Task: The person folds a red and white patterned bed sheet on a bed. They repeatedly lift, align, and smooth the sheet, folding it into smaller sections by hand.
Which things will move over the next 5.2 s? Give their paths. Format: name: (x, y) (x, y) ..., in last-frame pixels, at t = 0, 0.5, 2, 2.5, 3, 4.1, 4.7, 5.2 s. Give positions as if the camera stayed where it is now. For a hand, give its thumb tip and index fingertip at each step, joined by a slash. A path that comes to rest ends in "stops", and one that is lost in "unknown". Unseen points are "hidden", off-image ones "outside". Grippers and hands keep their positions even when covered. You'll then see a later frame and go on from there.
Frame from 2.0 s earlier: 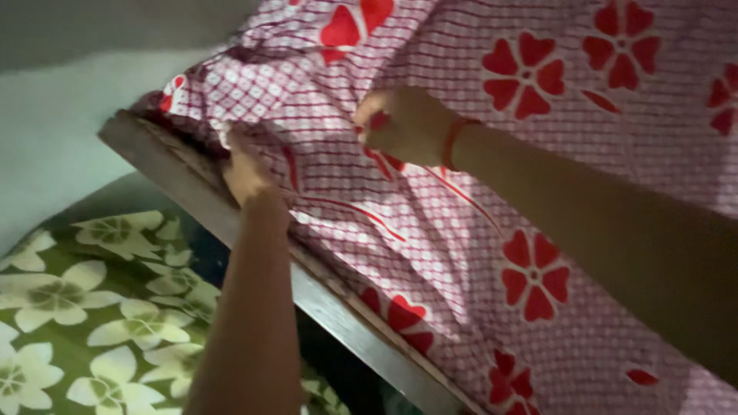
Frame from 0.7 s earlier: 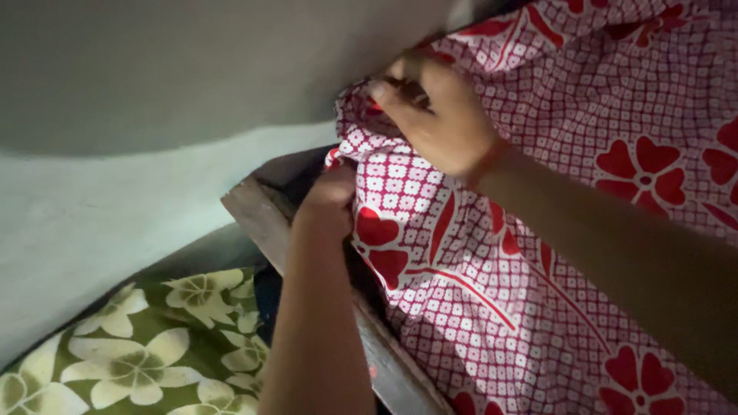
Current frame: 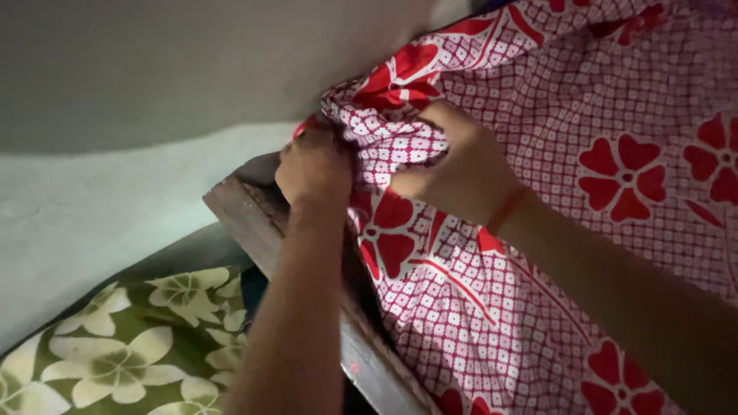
red and white floral bed sheet: (553, 213) (567, 222) (600, 280) (530, 259) (520, 237) outside outside outside
left hand: (344, 141)/(326, 132) (372, 95)/(390, 117) (521, 243)/(550, 177) (535, 255)/(521, 191) (545, 290)/(594, 238) outside outside outside
right hand: (404, 178)/(402, 122) (377, 195)/(397, 135) (569, 323)/(562, 266) (731, 228)/(727, 182) (703, 372)/(673, 310) outside outside outside

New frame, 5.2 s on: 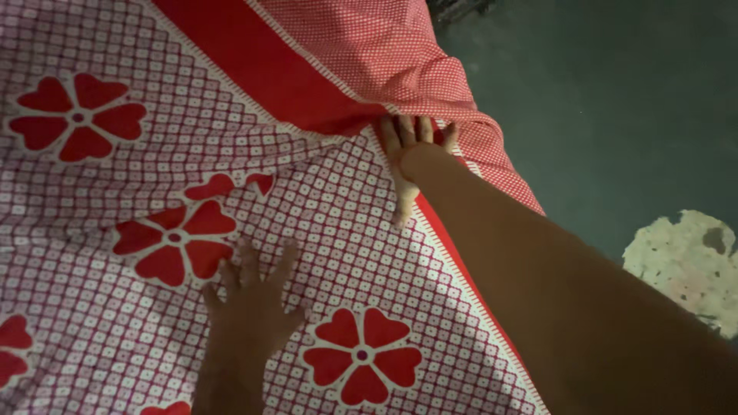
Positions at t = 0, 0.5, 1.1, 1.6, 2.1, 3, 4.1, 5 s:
red and white floral bed sheet: (242, 219) (245, 200) (231, 164) (236, 154) (274, 147) (292, 116) (267, 52) (262, 83)
left hand: (309, 307)/(287, 239) (301, 315)/(292, 243) (307, 295)/(305, 238) (261, 220)/(236, 175) (271, 135)/(203, 64) (276, 173)/(201, 99) (295, 90)/(276, 54) (298, 97)/(252, 98)
right hand: (395, 230)/(381, 117) (399, 237)/(398, 122) (413, 256)/(406, 142) (430, 264)/(410, 149) (491, 235)/(448, 126) (517, 212)/(466, 127) (430, 181)/(434, 100) (418, 156)/(428, 95)

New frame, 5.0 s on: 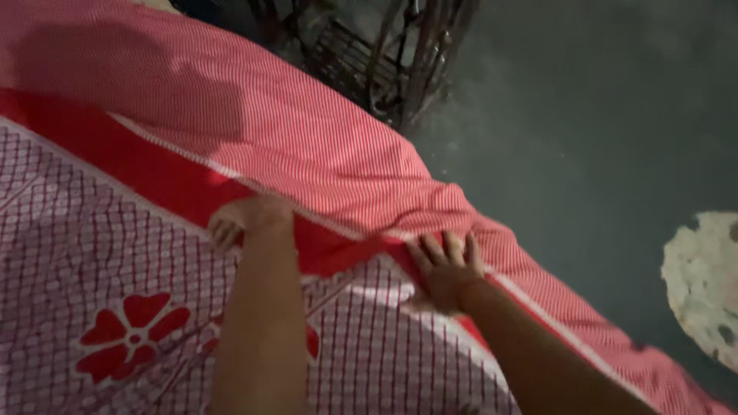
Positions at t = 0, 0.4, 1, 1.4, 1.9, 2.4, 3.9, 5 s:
red and white floral bed sheet: (242, 242) (225, 252) (195, 255) (197, 262) (186, 284) (182, 299) (200, 304) (101, 330)
left hand: (283, 242)/(238, 245) (254, 249)/(236, 226) (167, 269)/(152, 256) (112, 220)/(110, 219) (53, 163)/(43, 163) (85, 168)/(67, 170) (219, 261)/(162, 208) (201, 320)/(194, 281)
right hand: (401, 313)/(410, 242) (425, 288)/(422, 234) (347, 205)/(355, 130) (361, 169)/(374, 145) (312, 168)/(311, 91) (273, 246)/(248, 168) (317, 242)/(256, 184) (296, 251)/(246, 225)

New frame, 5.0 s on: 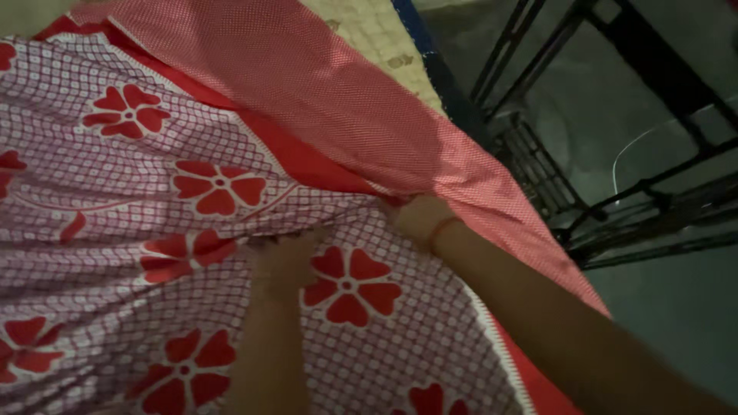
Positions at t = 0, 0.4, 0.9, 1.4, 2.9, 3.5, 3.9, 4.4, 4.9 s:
red and white floral bed sheet: (242, 236) (240, 233) (215, 213) (239, 210) (318, 168) (333, 171) (328, 176) (327, 176) (306, 166)
left hand: (312, 263)/(316, 230) (272, 274)/(276, 235) (216, 197)/(214, 172) (240, 192)/(237, 179) (154, 98)/(133, 93) (162, 76)/(151, 68) (166, 87)/(161, 79) (196, 107)/(196, 101) (290, 145)/(277, 135)
right hand: (410, 240)/(376, 201) (402, 246)/(371, 202) (390, 236)/(365, 211) (456, 112)/(444, 90) (456, 57)/(471, 36) (499, 21)/(484, 12) (477, 43)/(474, 21) (453, 62)/(463, 17) (367, 197)/(344, 158)

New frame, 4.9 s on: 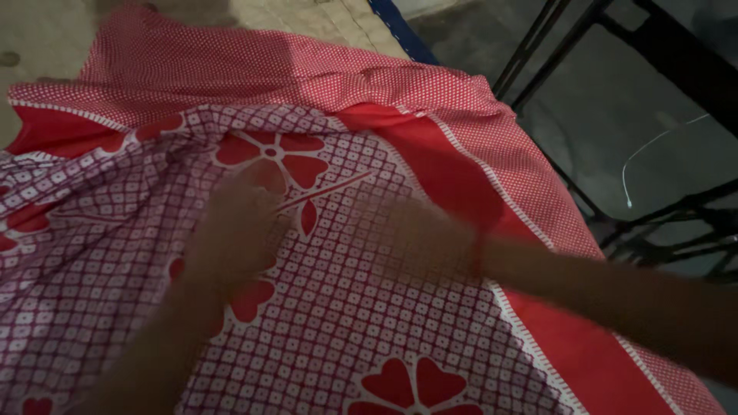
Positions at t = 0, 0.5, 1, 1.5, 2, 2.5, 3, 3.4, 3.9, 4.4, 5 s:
red and white floral bed sheet: (311, 236) (318, 238) (320, 248) (322, 245) (309, 243) (316, 257) (281, 291) (200, 349) outside outside outside
left hand: (294, 216)/(281, 204) (245, 254)/(220, 192) (303, 340)/(306, 242) (299, 270)/(288, 213) (286, 278)/(281, 216) (228, 283)/(217, 247) outside outside outside outside outside
right hand: (376, 271)/(352, 226) (429, 192)/(428, 136) (401, 334)/(347, 286) (385, 316)/(353, 256) (413, 260)/(393, 171) (396, 254)/(388, 164) (385, 236)/(373, 189) (354, 208)/(336, 170) outside outside outside

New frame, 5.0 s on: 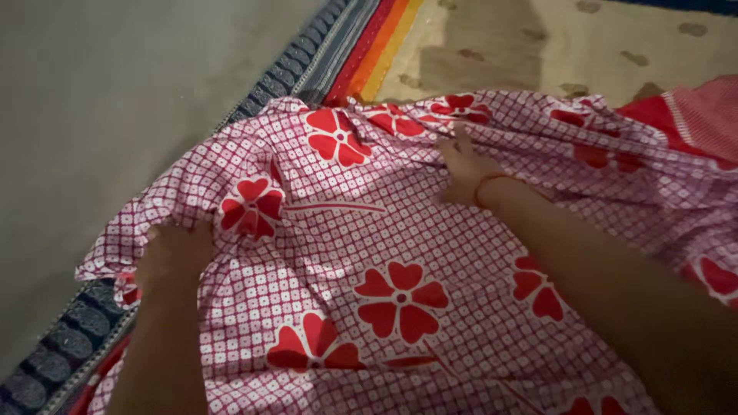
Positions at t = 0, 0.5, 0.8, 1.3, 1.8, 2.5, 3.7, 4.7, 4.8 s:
red and white floral bed sheet: (415, 259) (407, 254) (403, 262) (378, 272) (371, 270) (367, 262) (379, 272) (359, 295) (361, 291)
left hand: (209, 215)/(154, 235) (214, 250)/(159, 239) (171, 192)/(141, 214) (114, 144)/(122, 138) (184, 163)/(155, 134) (202, 159)/(152, 120) (207, 223)/(192, 206) (232, 300)/(209, 281) (237, 298)/(217, 278)
right hand: (441, 203)/(444, 144) (453, 193)/(473, 150) (465, 168)/(465, 153) (474, 173)/(487, 157) (475, 166)/(462, 132) (458, 193)/(457, 132) (464, 179)/(463, 114) (313, 281)/(297, 228) (351, 332)/(318, 283)

